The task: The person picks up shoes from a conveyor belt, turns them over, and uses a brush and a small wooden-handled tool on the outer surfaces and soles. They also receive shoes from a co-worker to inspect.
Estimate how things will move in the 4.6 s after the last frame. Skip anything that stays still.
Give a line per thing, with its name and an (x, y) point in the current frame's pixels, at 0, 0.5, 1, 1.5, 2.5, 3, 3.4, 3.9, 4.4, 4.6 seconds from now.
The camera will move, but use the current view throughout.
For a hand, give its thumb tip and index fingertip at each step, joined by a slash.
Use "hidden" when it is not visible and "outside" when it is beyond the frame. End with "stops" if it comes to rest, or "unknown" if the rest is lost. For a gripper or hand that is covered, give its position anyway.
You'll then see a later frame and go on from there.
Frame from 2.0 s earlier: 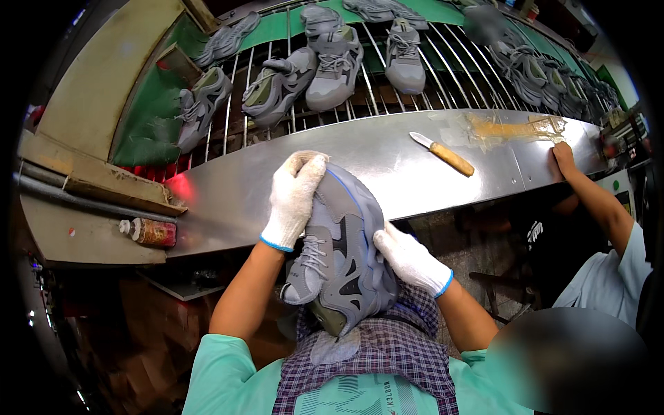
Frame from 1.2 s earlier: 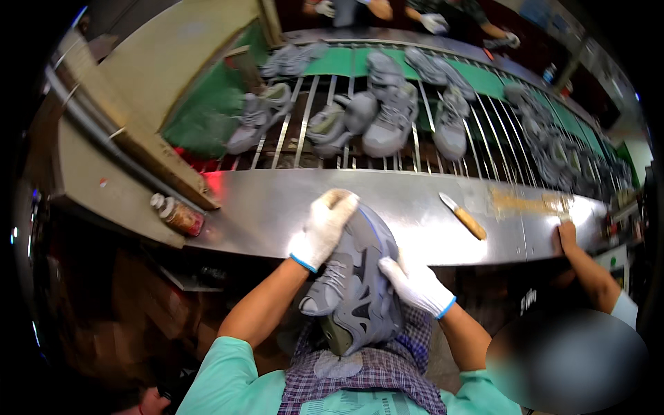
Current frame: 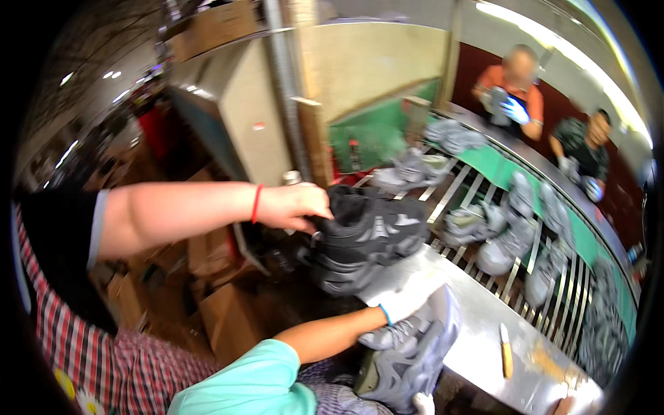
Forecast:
gray sneaker with sole: (415, 353) (518, 335) (589, 293) (588, 297) (588, 297) (588, 297) (588, 297) hidden hidden hidden
black sneaker: (348, 205) (348, 205) (348, 205) (348, 205) (342, 222) (357, 222) (368, 232) (350, 238) (97, 150) (151, 39)
black sneaker: (368, 244) (368, 244) (368, 244) (368, 244) (407, 262) (420, 272) (404, 261) (392, 269) (179, 154) (193, 12)
left hand: (440, 280)/(445, 282) (423, 324)/(429, 310) (424, 325)/(429, 312) (313, 282)/(318, 273) (322, 233)/(322, 206) (338, 268)/(345, 245) (345, 281)/(367, 257) (366, 291)/(361, 268) (126, 196)/(124, 163) (175, 54)/(171, 35)
right hand: (414, 395)/(413, 376) (528, 372)/(519, 355) (576, 304)/(576, 300) (423, 284)/(432, 271) (424, 282)/(417, 277) (427, 298)/(429, 286) (376, 299)/(405, 274) (411, 294)/(415, 280) (424, 300)/(422, 291) (419, 300)/(416, 291)

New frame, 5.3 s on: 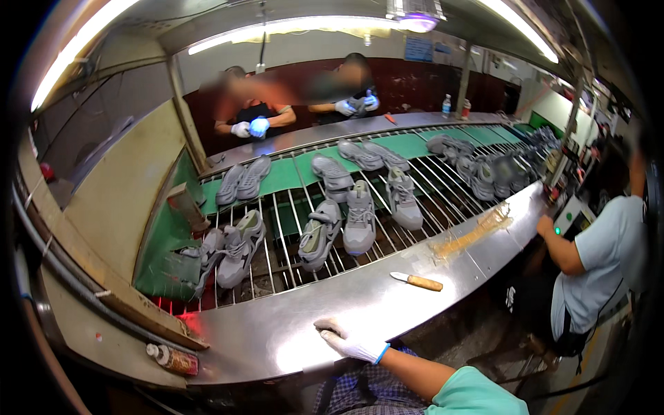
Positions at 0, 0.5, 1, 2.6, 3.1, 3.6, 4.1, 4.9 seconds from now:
gray rubber sole: (331, 172) (331, 172) (327, 171) (318, 313) (247, 354) (226, 341) (218, 342) (218, 342)
gray rubber sole: (337, 192) (337, 192) (337, 192) (284, 183) (313, 317) (312, 313) stops
gray sneaker upper on green last: (320, 234) (320, 234) (320, 234) (320, 234) (320, 234) (320, 234) (337, 232) (366, 268)
right hand: (327, 333)/(322, 325) (339, 254)/(336, 232) (348, 192)/(340, 168) (294, 210)/(277, 183) (322, 341)/(313, 310) (348, 304)/(349, 277) (334, 200)/(357, 187) (371, 248)/(366, 253)

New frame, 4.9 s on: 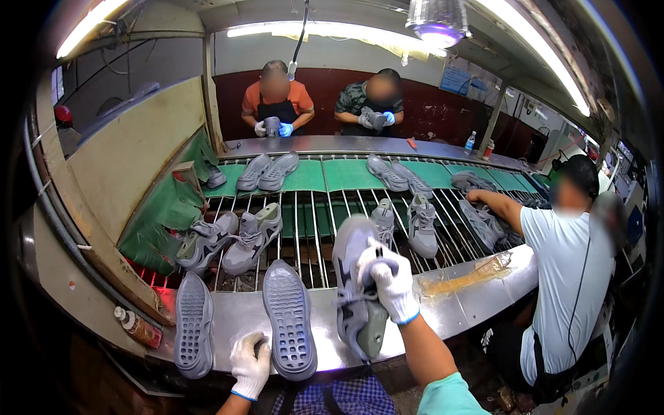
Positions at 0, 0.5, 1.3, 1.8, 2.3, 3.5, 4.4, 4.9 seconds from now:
gray rubber sole: (288, 320) (288, 319) (281, 324) (279, 322) (284, 325) (322, 379) (322, 368) (342, 364)
gray sneaker upper on green last: (360, 287) (357, 350) (338, 264) (324, 242) (365, 359) (355, 408) (361, 394) (373, 389)
left hand: (267, 348)/(261, 338) (264, 315)/(256, 303) (271, 343)/(261, 324) (272, 343)/(261, 327) (272, 278)/(260, 268) (337, 409)/(337, 363) (335, 394)/(334, 346) (336, 392)/(336, 362)
right hand: (370, 267)/(364, 272) (352, 329)/(349, 328) (337, 221)/(335, 232) (341, 198)/(332, 212) (393, 355)/(375, 364) (373, 388)/(339, 389) (381, 376)/(347, 373) (401, 360)/(365, 354)

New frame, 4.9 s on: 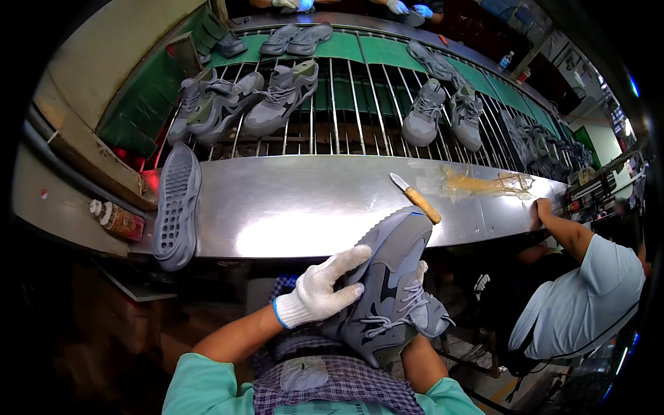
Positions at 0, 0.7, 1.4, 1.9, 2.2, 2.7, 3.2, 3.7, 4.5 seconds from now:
gray rubber sole: (363, 254) (365, 255) (401, 248) (335, 283) (322, 284) (339, 226) (369, 281) (382, 314) (365, 284)
gray sneaker upper on green last: (392, 290) (390, 302) (420, 292) (378, 292) (365, 298) (361, 298) (331, 308) (328, 306) (327, 303)
left hand: (357, 290)/(361, 250) (349, 291)/(355, 255) (389, 273)/(381, 235) (361, 215)/(376, 217) (359, 215)/(371, 222) (340, 224)/(359, 213) (299, 220)/(310, 217) (295, 219)/(303, 213) (290, 215)/(301, 211)
right hand: (429, 260)/(388, 246) (425, 267)/(383, 254) (488, 208)/(469, 201) (408, 263)/(365, 264) (397, 276)/(354, 270) (385, 279)/(358, 277) (374, 311)/(382, 276) (330, 228)/(329, 214) (372, 299)/(369, 269)

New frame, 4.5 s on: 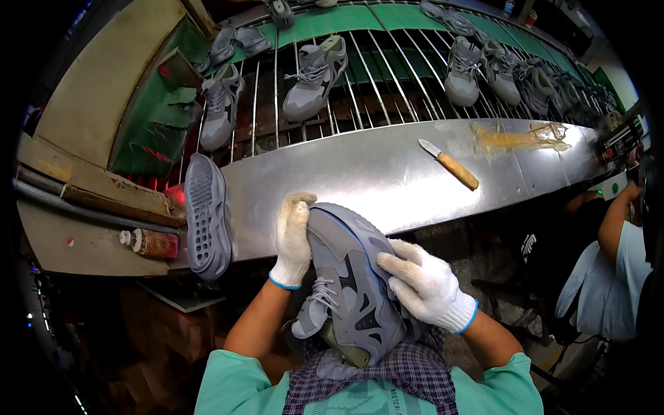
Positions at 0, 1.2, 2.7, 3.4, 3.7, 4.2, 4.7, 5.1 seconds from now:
gray rubber sole: (384, 265) (370, 265) (404, 264) (388, 192) (381, 158) (378, 168) (450, 272) (430, 276)
gray sneaker upper on green last: (348, 288) (335, 292) (364, 292) (441, 231) (414, 190) (346, 222) (401, 284) (356, 301)
left hand: (301, 205)/(313, 199) (257, 210)/(275, 202) (337, 211)/(339, 192) (341, 268)/(378, 272) (327, 234)/(390, 252) (331, 253)/(299, 208) (407, 314)/(386, 259) (359, 328)/(341, 276)
right hand: (392, 280)/(383, 250) (415, 303)/(406, 275) (417, 311)/(430, 265) (473, 186)/(498, 64) (483, 93)/(478, 61) (475, 183)/(426, 180) (462, 246)/(426, 212) (464, 250)/(448, 241)

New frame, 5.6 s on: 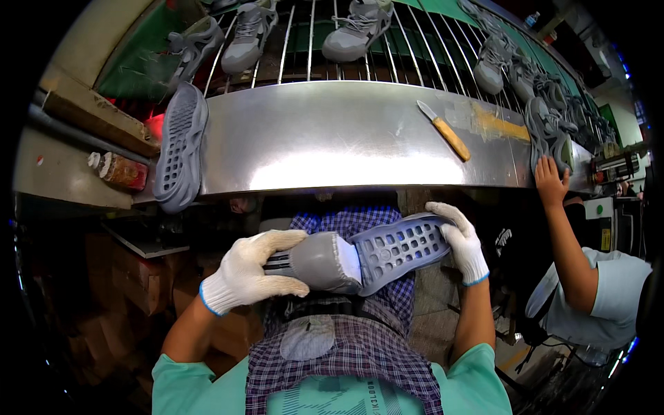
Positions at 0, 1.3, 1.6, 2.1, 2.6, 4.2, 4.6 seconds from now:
gray rubber sole: (402, 250) (412, 256) (401, 269) (405, 276) (400, 250) (360, 26) (346, 26)
gray sneaker upper on green last: (316, 262) (382, 223) (376, 228) (382, 234) (368, 218) (312, 91) (318, 86)
left hand: (306, 297)/(301, 236) (386, 294)/(363, 258) (380, 302)/(353, 270) (367, 301)/(349, 269) (335, 251)/(319, 196) (344, 164)/(258, 88) (352, 154)/(274, 71)
right hand: (444, 232)/(433, 209) (395, 283)/(408, 241) (392, 300)/(410, 245) (387, 302)/(420, 253) (382, 293)/(378, 256) outside/(343, 0) outside

